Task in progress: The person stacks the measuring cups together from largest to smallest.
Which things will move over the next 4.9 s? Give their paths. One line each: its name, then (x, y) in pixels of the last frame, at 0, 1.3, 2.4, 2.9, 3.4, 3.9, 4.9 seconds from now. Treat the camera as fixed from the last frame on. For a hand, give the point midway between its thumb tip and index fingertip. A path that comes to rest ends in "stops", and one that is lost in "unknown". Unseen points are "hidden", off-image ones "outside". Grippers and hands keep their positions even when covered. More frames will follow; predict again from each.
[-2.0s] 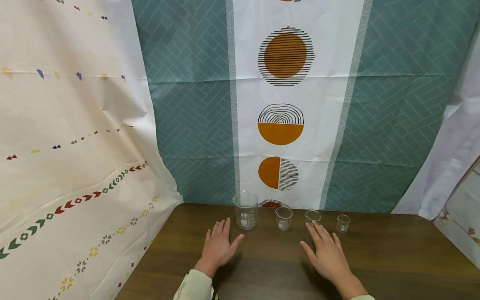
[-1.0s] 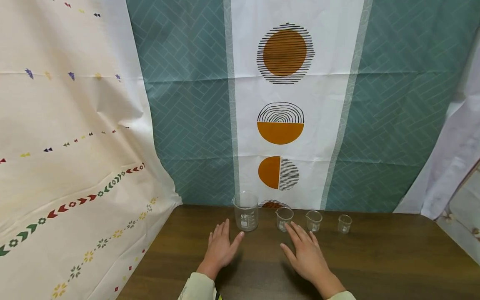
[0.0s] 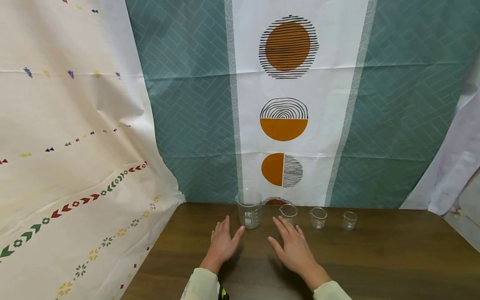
left hand: (233, 223) (230, 219) (230, 214) (229, 212) (230, 210) (234, 209) (237, 206)
right hand: (269, 228) (256, 225) (254, 220) (254, 218) (254, 216) (256, 212) (258, 208)

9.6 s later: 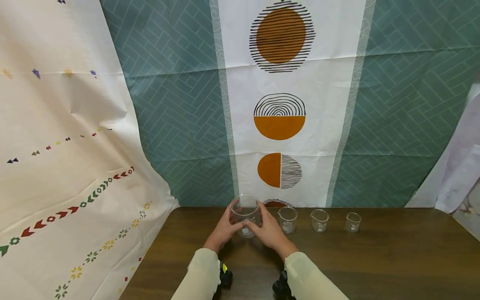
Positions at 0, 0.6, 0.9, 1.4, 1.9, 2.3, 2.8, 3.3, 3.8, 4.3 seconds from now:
large glass beaker: (245, 216) (245, 218) (245, 220) (245, 222) (245, 223) (245, 225) (246, 227) (250, 230) (253, 232) (257, 234)
left hand: (240, 211) (240, 213) (239, 215) (240, 217) (239, 218) (239, 220) (240, 223) (244, 225) (247, 227) (250, 229)
right hand: (249, 211) (248, 213) (248, 215) (249, 216) (248, 218) (249, 221) (250, 223) (254, 225) (257, 227) (261, 229)

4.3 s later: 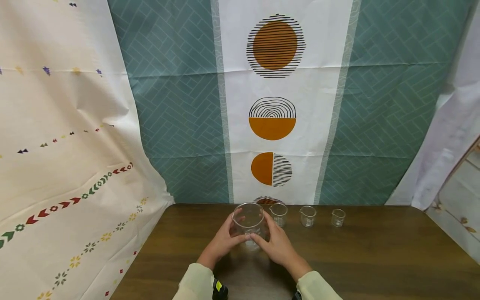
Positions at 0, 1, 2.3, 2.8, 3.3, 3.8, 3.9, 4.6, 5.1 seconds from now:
large glass beaker: (250, 227) (254, 233) (259, 240) (263, 244) (266, 248) (266, 254) (265, 255) (264, 258) (263, 259)
left hand: (243, 222) (247, 228) (252, 234) (255, 239) (259, 241) (259, 248) (258, 249) stops
right hand: (254, 222) (259, 228) (264, 235) (268, 241) (272, 245) (272, 251) (271, 253) stops

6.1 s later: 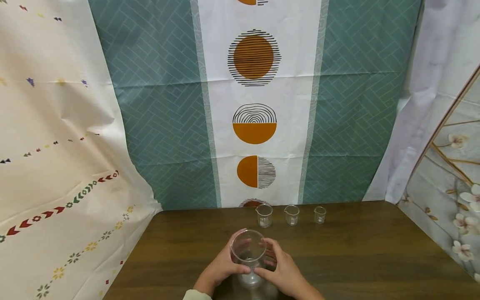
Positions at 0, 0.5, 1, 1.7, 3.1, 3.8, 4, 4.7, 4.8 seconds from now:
right hand: (256, 254) (256, 255) (256, 254) (259, 253) (269, 232) (270, 226) (270, 225) (269, 222) (269, 222)

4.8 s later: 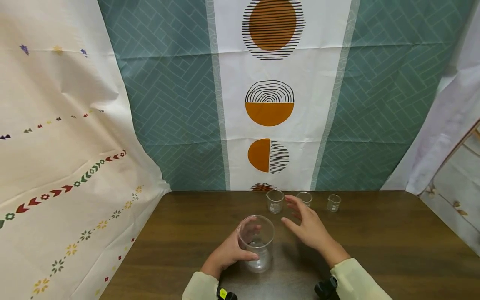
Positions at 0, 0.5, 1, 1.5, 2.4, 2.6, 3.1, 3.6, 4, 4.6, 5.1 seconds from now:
right hand: (281, 209) (284, 207) (284, 205) (286, 204) (287, 204) (287, 203) (286, 202) stops

